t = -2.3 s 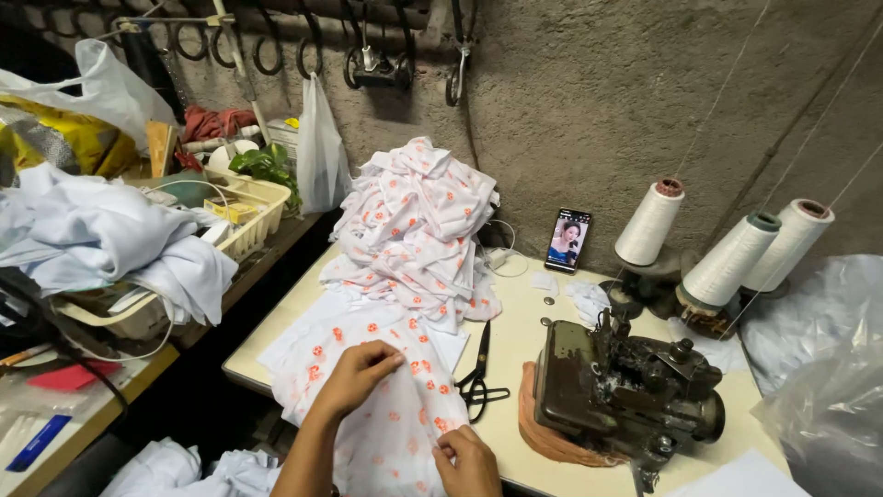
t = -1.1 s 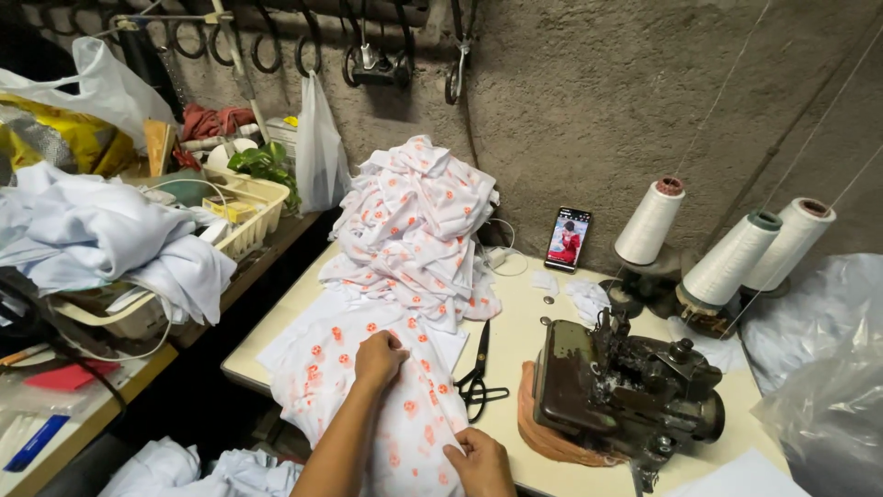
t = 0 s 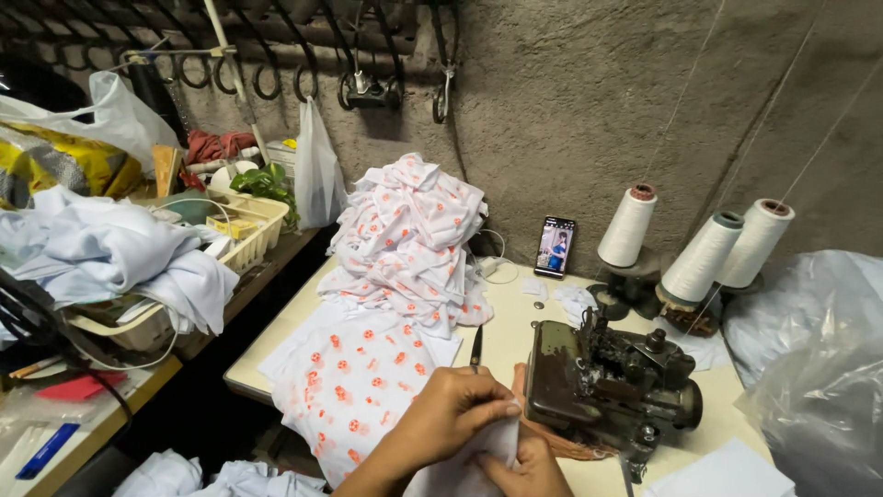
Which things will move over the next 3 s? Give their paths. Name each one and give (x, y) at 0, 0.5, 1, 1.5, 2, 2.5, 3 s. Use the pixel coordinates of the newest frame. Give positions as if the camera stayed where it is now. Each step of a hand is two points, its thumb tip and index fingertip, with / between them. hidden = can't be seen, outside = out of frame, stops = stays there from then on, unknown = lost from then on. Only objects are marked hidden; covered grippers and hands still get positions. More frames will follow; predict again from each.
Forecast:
white fabric piece with orange print: (462, 472) (484, 459) (499, 468) (538, 491) (520, 481) outside (485, 465)
left hand: (514, 408)/(512, 407) (493, 386)/(500, 387) (507, 399)/(510, 402) (566, 461)/(556, 458) (559, 441)/(559, 436) (563, 457)/(563, 451) (500, 393)/(504, 391)
right hand: (482, 456)/(473, 436) outside/(529, 490) unknown

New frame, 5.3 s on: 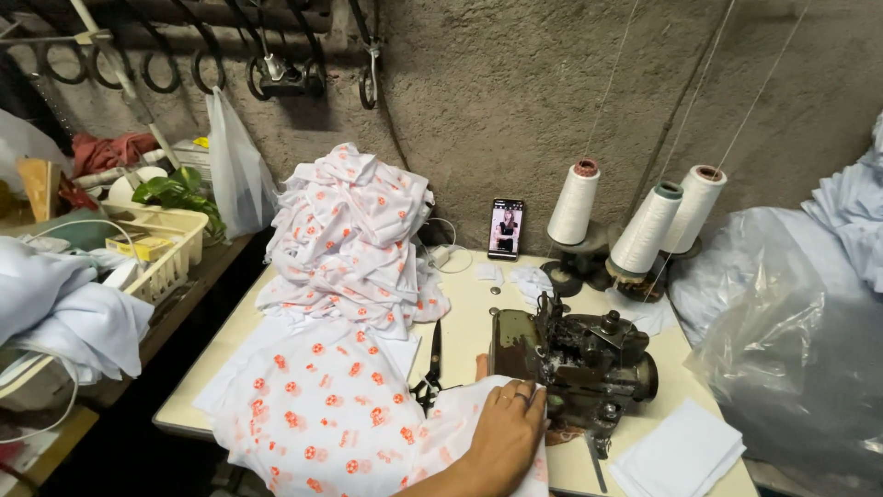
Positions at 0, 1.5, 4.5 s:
white fabric piece with orange print: (462, 428) (507, 425) (510, 465)
left hand: (549, 418)/(542, 386) (537, 343)/(533, 315) (499, 451)/(490, 405)

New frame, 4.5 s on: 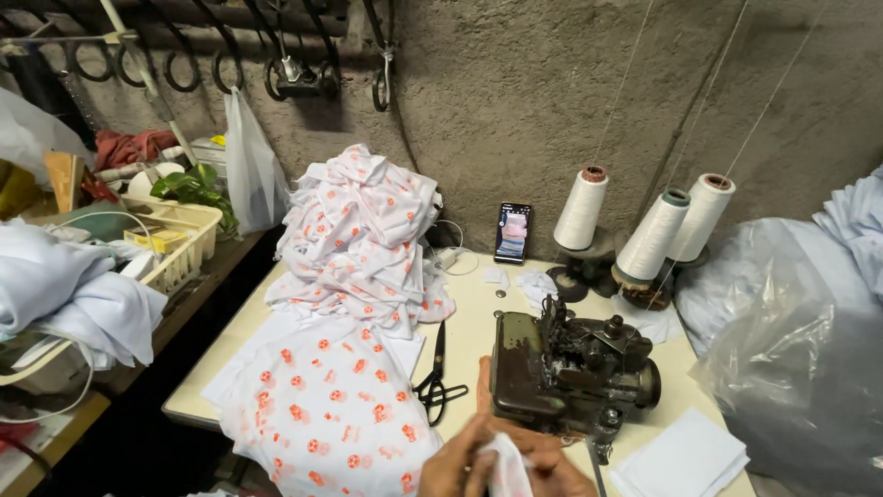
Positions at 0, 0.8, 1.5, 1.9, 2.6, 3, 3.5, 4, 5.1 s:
white fabric piece with orange print: (505, 469) (471, 437) (457, 419) (454, 421) (455, 410) (483, 405) (482, 418) (457, 415) (457, 410)
left hand: (494, 454)/(487, 409) (539, 390)/(543, 380) (535, 427)/(550, 399) (544, 413)/(548, 396) (544, 418)/(557, 398) (461, 429)/(451, 411) (443, 388)/(429, 405) (509, 402)/(524, 393) (551, 412)/(554, 390)
right hand: (519, 486)/(513, 462) (522, 432)/(513, 421) (552, 427)/(551, 429) (528, 452)/(527, 429) (529, 438)/(535, 451) (534, 434)/(550, 449) (537, 445)/(533, 425) (526, 459)/(522, 460) (527, 460)/(540, 467)

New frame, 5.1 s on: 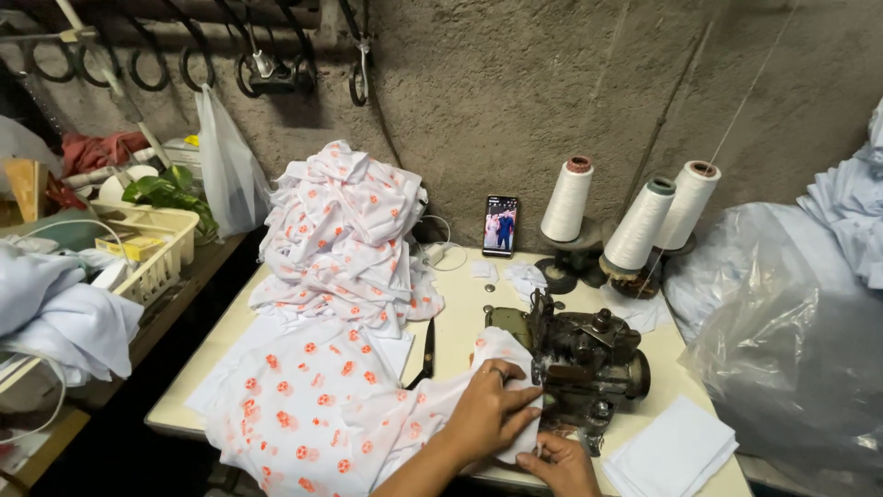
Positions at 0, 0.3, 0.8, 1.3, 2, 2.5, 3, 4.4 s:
white fabric piece with orange print: (444, 411) (444, 412) (442, 411) (440, 410) (463, 423) (489, 432) (484, 428) (452, 424)
left hand: (538, 412)/(541, 389) (539, 415)/(540, 397) (538, 410)/(540, 389) (535, 415)/(539, 397) (434, 391)/(436, 397) (483, 395)/(499, 369) (520, 374)/(520, 352) (542, 412)/(533, 405)
right hand: (517, 457)/(530, 463) (519, 452)/(516, 447) (519, 453)/(523, 458) (525, 438)/(528, 445) (517, 434)/(539, 441) (518, 451)/(525, 425) (517, 456)/(511, 450) (527, 456)/(523, 451)

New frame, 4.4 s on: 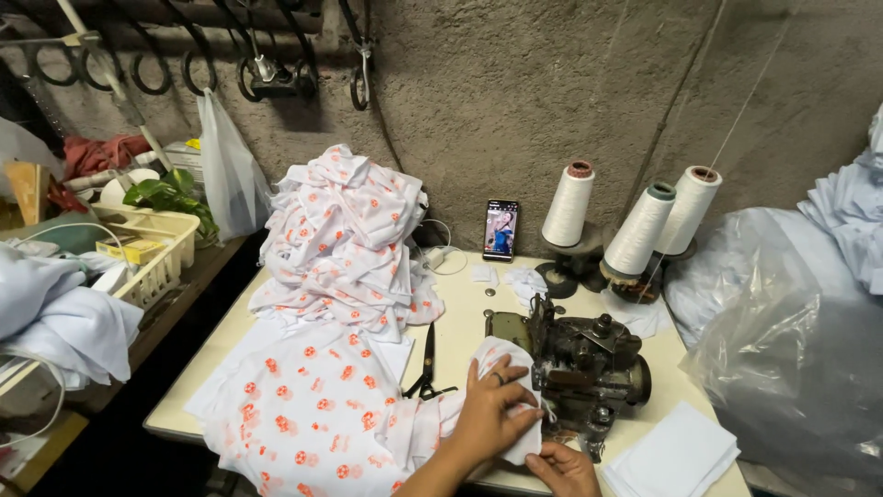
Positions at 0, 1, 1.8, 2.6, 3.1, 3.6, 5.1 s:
white fabric piece with orange print: (453, 425) (481, 448) (494, 487) (421, 436) (395, 417) (405, 408) (479, 464)
left hand: (543, 414)/(534, 407) (527, 439)/(522, 416) (477, 484)/(467, 489) (424, 406)/(441, 409) (389, 355)/(351, 314) (433, 445)/(426, 437) (402, 465)/(395, 483)
right hand: (527, 459)/(524, 453) (560, 438)/(545, 435) outside unknown

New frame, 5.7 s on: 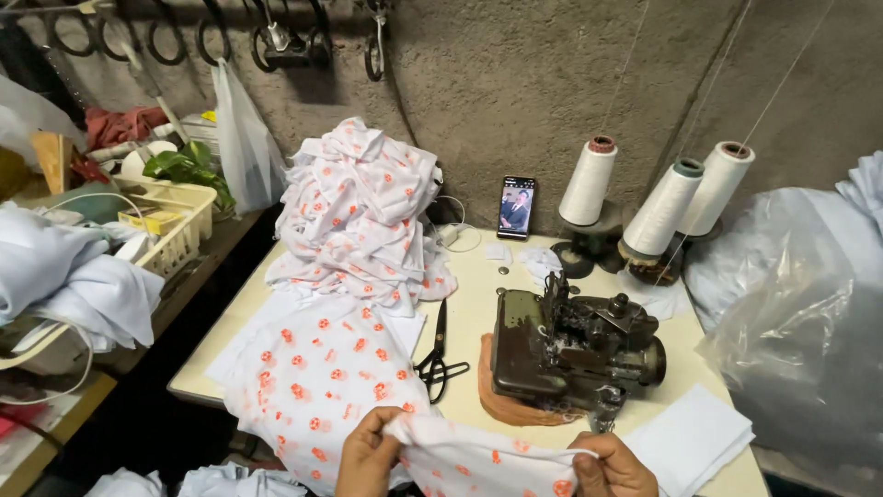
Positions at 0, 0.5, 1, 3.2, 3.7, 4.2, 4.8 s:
white fabric piece with orange print: (476, 463) (438, 415) (482, 423) (472, 410) stops
left hand: (406, 431)/(407, 418) (408, 308)/(411, 312) (532, 360)/(519, 337) unknown
right hand: (577, 454)/(569, 454) (521, 486)/(519, 435) (514, 449)/(501, 432) unknown

